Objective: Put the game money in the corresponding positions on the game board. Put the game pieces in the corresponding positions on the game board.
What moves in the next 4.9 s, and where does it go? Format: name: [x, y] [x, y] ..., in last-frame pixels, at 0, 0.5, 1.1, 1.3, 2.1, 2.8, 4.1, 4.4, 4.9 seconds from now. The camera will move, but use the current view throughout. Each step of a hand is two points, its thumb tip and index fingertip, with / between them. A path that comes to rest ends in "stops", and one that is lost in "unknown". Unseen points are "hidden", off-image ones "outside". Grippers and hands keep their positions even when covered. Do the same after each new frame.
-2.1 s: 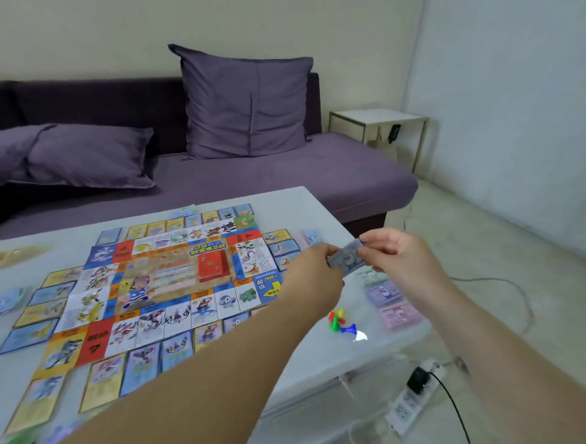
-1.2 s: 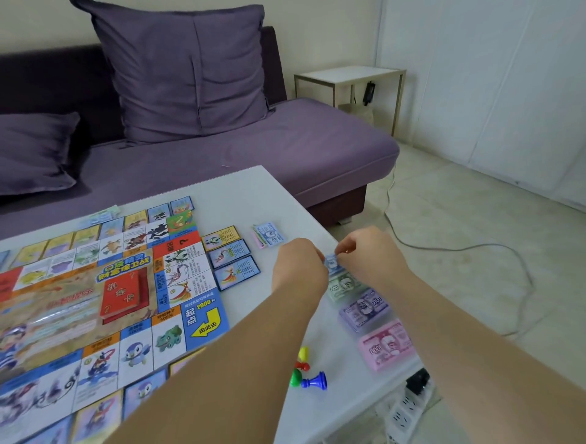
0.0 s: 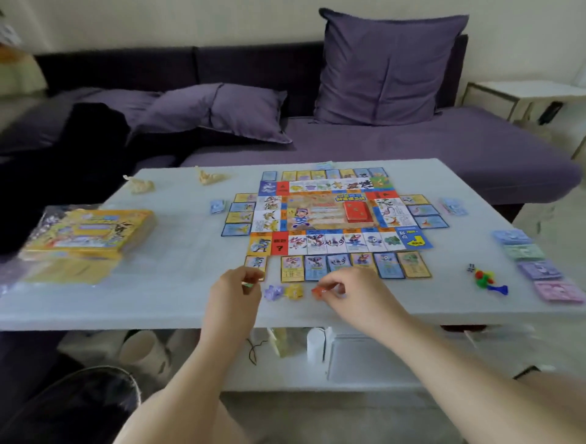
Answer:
bunch of green star tokens: [247, 287] [247, 287] [243, 301] [244, 308] [252, 287] [311, 303] hidden [306, 290] hidden
green star token: hidden hidden hidden hidden hidden hidden [359, 276] [357, 293] [359, 292]
left hand: [254, 281]/[263, 272] [227, 290]/[232, 271] [231, 299]/[241, 287] [234, 302]/[235, 285] [221, 289]/[227, 284] [317, 290]/[335, 285] [313, 274]/[322, 269] [309, 282]/[317, 268] [360, 263]/[368, 256]
right hand: [317, 289]/[311, 285] [240, 303]/[245, 274] [247, 326]/[237, 300] [250, 327]/[243, 308] [242, 292]/[243, 290] [302, 306]/[312, 302] [354, 272]/[355, 276] [349, 285]/[357, 284] [351, 257]/[348, 259]

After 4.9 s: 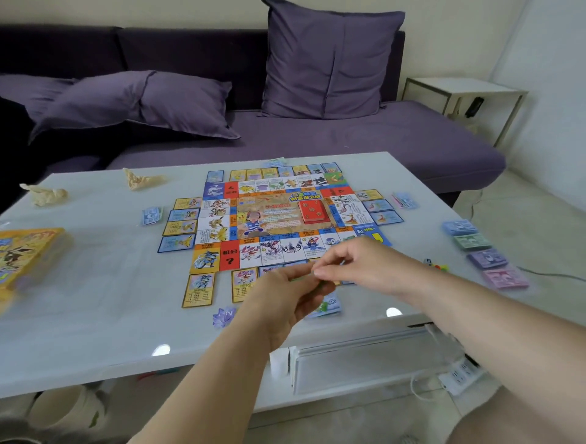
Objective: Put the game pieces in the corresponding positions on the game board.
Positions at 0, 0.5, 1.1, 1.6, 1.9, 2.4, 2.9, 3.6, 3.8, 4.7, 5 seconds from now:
bunch of green star tokens: hidden hidden [356, 188] [279, 171] [238, 162] [218, 169] [170, 180] [67, 206] [102, 210] [451, 269] [489, 266]
green star token: hidden [394, 195] [407, 200] stops
green star token: hidden hidden hidden [303, 181] [279, 158] [276, 162] stops
green star token: hidden hidden hidden hidden hidden hidden [169, 179] [152, 216] stops
left hand: [322, 275]/[330, 266] [354, 197]/[360, 199] [351, 191]/[361, 187] [297, 176]/[301, 177] [244, 154]/[250, 158] [224, 169]/[232, 163] [163, 177]/[170, 174] [85, 212]/[104, 196] [122, 215]/[144, 198] [434, 273]/[460, 268] [476, 271]/[465, 262]
right hand: [311, 271]/[308, 272] [389, 190]/[388, 193] [402, 178]/[411, 187] [297, 174]/[299, 178] [275, 151]/[277, 156] [266, 149]/[270, 152] [159, 178]/[162, 181] [128, 184]/[132, 189] [120, 204]/[114, 197] [426, 279]/[411, 264] [460, 282]/[457, 260]

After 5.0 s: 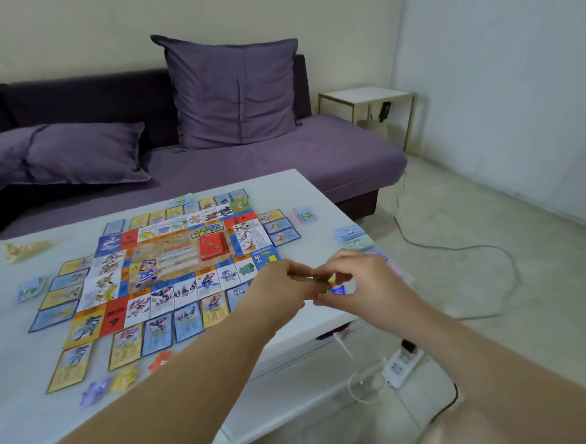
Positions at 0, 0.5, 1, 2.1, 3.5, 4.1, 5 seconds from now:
bunch of green star tokens: [320, 281] [360, 276] [360, 284] stops
bunch of purple star tokens: [95, 392] [95, 392] [95, 392] [95, 392] [72, 441] [116, 408] [178, 362]
left hand: [326, 284]/[318, 276] [360, 273]/[361, 269] [358, 281]/[360, 278] [89, 353]/[107, 341] outside [65, 413]/[112, 390] [183, 345]/[203, 333]
right hand: [311, 298]/[307, 277] [391, 246]/[387, 244] [401, 243]/[396, 241] [172, 342]/[169, 334] [87, 430]/[83, 436] outside/[67, 430] [175, 368]/[173, 350]

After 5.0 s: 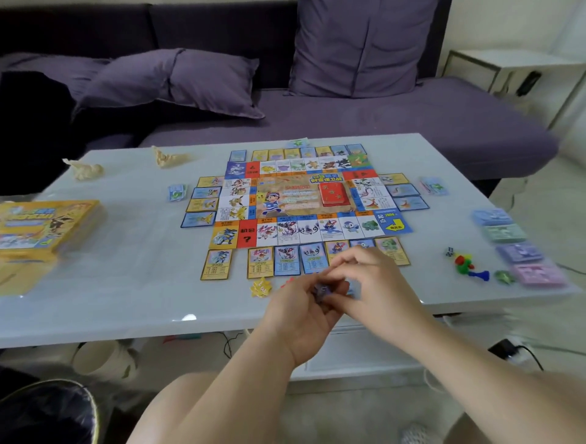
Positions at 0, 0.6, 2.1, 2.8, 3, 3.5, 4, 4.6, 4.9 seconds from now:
bunch of purple star tokens: [321, 291] [323, 290] hidden [381, 173] [372, 170] [300, 159] [243, 150] [214, 156] [193, 163]
purple star token: hidden hidden [402, 194] [434, 185] stops
purple star token: hidden hidden hidden hidden hidden [317, 143] [295, 142] hidden hidden
purple star token: hidden hidden hidden hidden hidden hidden hidden [214, 154] [180, 167]
left hand: [326, 278]/[342, 273] [337, 289]/[347, 276] [371, 202]/[381, 200] [378, 174]/[389, 167] [371, 172]/[378, 170] [294, 147]/[303, 144] [245, 145]/[252, 140] [212, 156]/[219, 151] [151, 166]/[158, 161]
right hand: [320, 296]/[318, 279] [323, 286]/[326, 289] [402, 186]/[396, 190] [437, 172]/[432, 178] [377, 158]/[379, 169] [313, 138]/[314, 141] [291, 139]/[293, 140] [207, 151]/[210, 153] [170, 163]/[172, 164]

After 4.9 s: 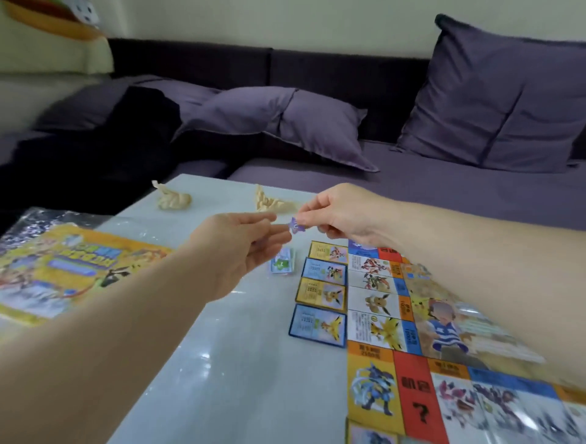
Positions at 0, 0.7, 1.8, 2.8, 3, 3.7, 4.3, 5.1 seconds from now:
bunch of purple star tokens: [335, 232] [245, 260] hidden outside outside outside hidden hidden
purple star token: [296, 225] hidden [281, 259] stops
left hand: [268, 223]/[279, 217] [244, 270]/[262, 233] unknown
right hand: [292, 222]/[295, 224] [268, 253]/[265, 228] unknown

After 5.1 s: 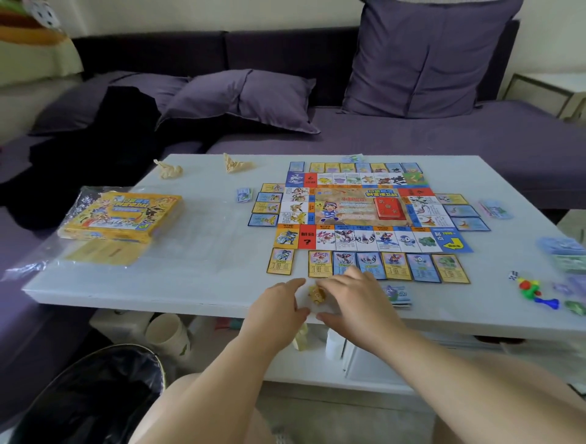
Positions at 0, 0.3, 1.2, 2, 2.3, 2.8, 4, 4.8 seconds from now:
bunch of yellow star tokens: [317, 294] [317, 302] [316, 307] [353, 299] [368, 296] [358, 289] [366, 268] [439, 184]
left hand: [308, 302]/[306, 270] [316, 297]/[317, 279] [315, 302]/[318, 299] [353, 288]/[372, 288] [362, 286]/[382, 287] [375, 288]/[383, 287] [378, 269]/[384, 262] [458, 182]/[464, 179]
right hand: [309, 308]/[307, 273] [314, 319]/[319, 312] [320, 307]/[321, 314] [347, 303]/[343, 296] [363, 295]/[360, 284] [368, 288]/[373, 291] [391, 265]/[386, 259] [495, 180]/[491, 183]

